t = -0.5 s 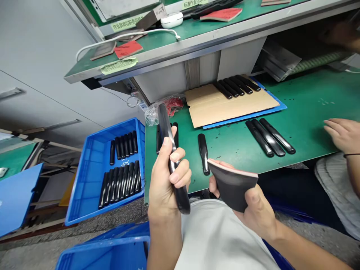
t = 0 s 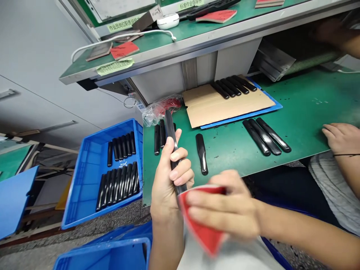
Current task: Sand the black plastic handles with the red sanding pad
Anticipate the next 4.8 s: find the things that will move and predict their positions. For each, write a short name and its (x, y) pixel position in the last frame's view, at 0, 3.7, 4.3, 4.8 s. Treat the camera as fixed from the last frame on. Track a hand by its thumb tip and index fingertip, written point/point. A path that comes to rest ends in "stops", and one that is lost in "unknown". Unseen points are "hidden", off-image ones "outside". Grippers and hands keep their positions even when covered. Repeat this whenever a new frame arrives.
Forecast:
red sanding pad: hidden (221, 173) (217, 154) (222, 135)
black plastic handle: (175, 159) (202, 148) stops
black plastic handle: (256, 137) (146, 176) (173, 160) (169, 164)
left hand: (170, 143)/(180, 132) (144, 153)/(153, 143) (158, 147)/(161, 153) (152, 145)/(152, 155)

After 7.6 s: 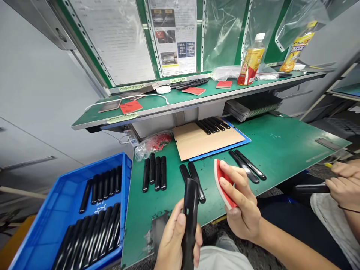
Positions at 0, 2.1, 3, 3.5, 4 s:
red sanding pad: (224, 184) (198, 174) (172, 194) (200, 181) (191, 187)
black plastic handle: (190, 224) (166, 170) stops
black plastic handle: (244, 167) (192, 211) (170, 221) (134, 224) (156, 198)
left hand: (183, 209)/(188, 193) (189, 193)/(197, 193) (171, 199)/(170, 186) (110, 199)/(130, 183) (143, 183)/(144, 177)
right hand: (231, 214)/(220, 188) (203, 189)/(193, 184) (175, 240)/(161, 218) (203, 174)/(190, 171) (195, 197)/(191, 180)

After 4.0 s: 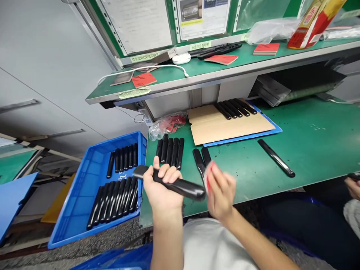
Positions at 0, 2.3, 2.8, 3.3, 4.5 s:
red sanding pad: (209, 177) (200, 209) (197, 224) (191, 223) (234, 203)
black plastic handle: (170, 182) (170, 193) (168, 198) (163, 199) (176, 204)
left hand: (156, 166)/(157, 160) (166, 173)/(163, 178) (162, 171)/(158, 180) (158, 170)/(153, 178) (187, 195)/(189, 199)
right hand: (212, 189)/(209, 170) (207, 199)/(187, 188) (204, 233)/(184, 198) (198, 210)/(189, 199) (234, 226)/(231, 189)

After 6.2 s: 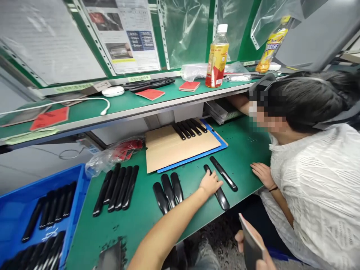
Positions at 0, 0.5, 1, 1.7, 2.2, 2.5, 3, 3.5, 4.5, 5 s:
red sanding pad: (251, 244) (180, 226) (108, 208) (92, 249) outside (106, 207) (99, 268) outside outside outside
black plastic handle: (217, 187) (139, 233) outside outside outside hidden outside outside outside outside
left hand: (220, 185)/(221, 183) (152, 210)/(161, 195) outside/(108, 239) (78, 266)/(97, 225) outside/(78, 234) outside (19, 247)/(27, 239) (30, 240)/(31, 251) (27, 237)/(50, 218) (18, 252)/(36, 239)

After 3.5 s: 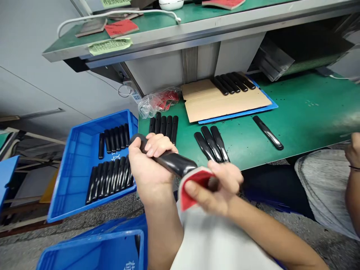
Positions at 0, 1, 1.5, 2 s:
red sanding pad: (195, 187) (220, 165) (204, 189) (215, 241)
black plastic handle: (164, 156) (155, 149) (164, 156) (160, 159)
left hand: (140, 139)/(144, 146) (140, 134)/(154, 123) (148, 137)/(160, 130) (145, 139)/(165, 124)
right hand: (191, 182)/(187, 165) (232, 173)/(210, 148) (212, 243)/(183, 208) outside/(205, 244)

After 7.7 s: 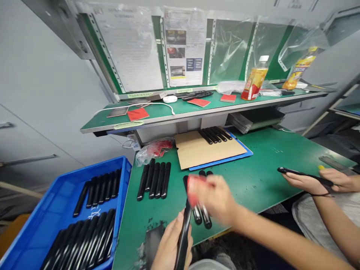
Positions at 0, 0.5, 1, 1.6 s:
red sanding pad: (196, 191) (219, 199) (187, 262) (215, 201)
black plastic handle: (183, 236) (192, 215) (190, 217) (169, 227)
left hand: (181, 216)/(191, 213) (180, 199)/(180, 195) (188, 219)/(184, 198) (167, 221)/(177, 204)
right hand: (198, 204)/(189, 197) (225, 191)/(206, 190) (190, 245)/(177, 238) (220, 191)/(200, 184)

